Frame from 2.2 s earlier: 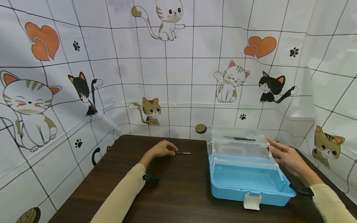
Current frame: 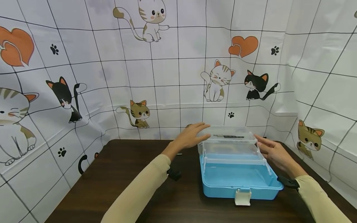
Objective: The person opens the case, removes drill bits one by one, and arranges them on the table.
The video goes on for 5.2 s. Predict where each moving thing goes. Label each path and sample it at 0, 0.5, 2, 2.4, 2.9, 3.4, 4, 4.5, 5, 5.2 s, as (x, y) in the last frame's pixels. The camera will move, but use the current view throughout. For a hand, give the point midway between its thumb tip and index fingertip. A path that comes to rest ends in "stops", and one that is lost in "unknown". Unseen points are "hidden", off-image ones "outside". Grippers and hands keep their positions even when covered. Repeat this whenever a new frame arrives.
left hand: (208, 131) (216, 134) (216, 138) (217, 137) (218, 138) (219, 136) (226, 127) (228, 135) stops

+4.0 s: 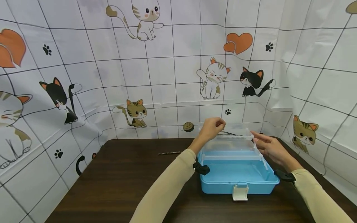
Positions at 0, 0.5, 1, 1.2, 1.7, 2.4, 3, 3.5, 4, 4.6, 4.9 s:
short thin drill bit: hidden hidden hidden hidden hidden (225, 131) (225, 134) (209, 136) (191, 139) (175, 146) (174, 150)
left hand: (222, 125) (225, 133) (224, 133) (224, 133) (217, 133) (218, 132) (216, 135) (199, 137) (183, 140) (168, 147) (168, 149)

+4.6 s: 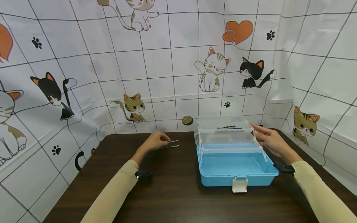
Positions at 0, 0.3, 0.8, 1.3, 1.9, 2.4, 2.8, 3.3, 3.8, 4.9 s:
left hand: (167, 141) (167, 143) (167, 143) (167, 143) (173, 139) (178, 133) (185, 126) (202, 116) (217, 124) (219, 128)

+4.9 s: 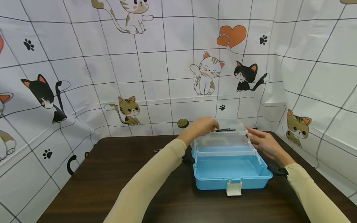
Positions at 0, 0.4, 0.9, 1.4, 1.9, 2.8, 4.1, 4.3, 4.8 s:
long thick twist drill bit: hidden hidden hidden (226, 129) (226, 129) (226, 128) (199, 124) (190, 126) (173, 136)
left hand: (214, 130) (216, 132) (216, 131) (216, 131) (215, 129) (213, 128) (187, 123) (180, 126) (165, 136)

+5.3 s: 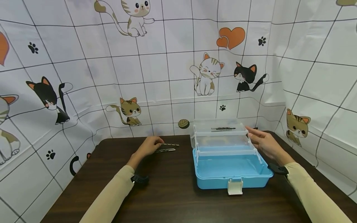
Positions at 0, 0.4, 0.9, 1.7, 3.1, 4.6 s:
long thick twist drill bit: (168, 144) (166, 146) (164, 148) stops
left hand: (161, 143) (160, 145) (159, 146) (165, 141) (204, 124) (217, 131)

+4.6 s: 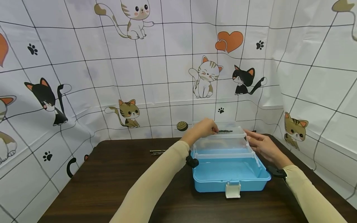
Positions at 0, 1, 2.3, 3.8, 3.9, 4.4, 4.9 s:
slender silver drill bit: hidden (221, 131) (207, 132) (170, 143) (169, 144) (167, 148) (168, 148)
left hand: (215, 133) (214, 134) (198, 131) (163, 144) stops

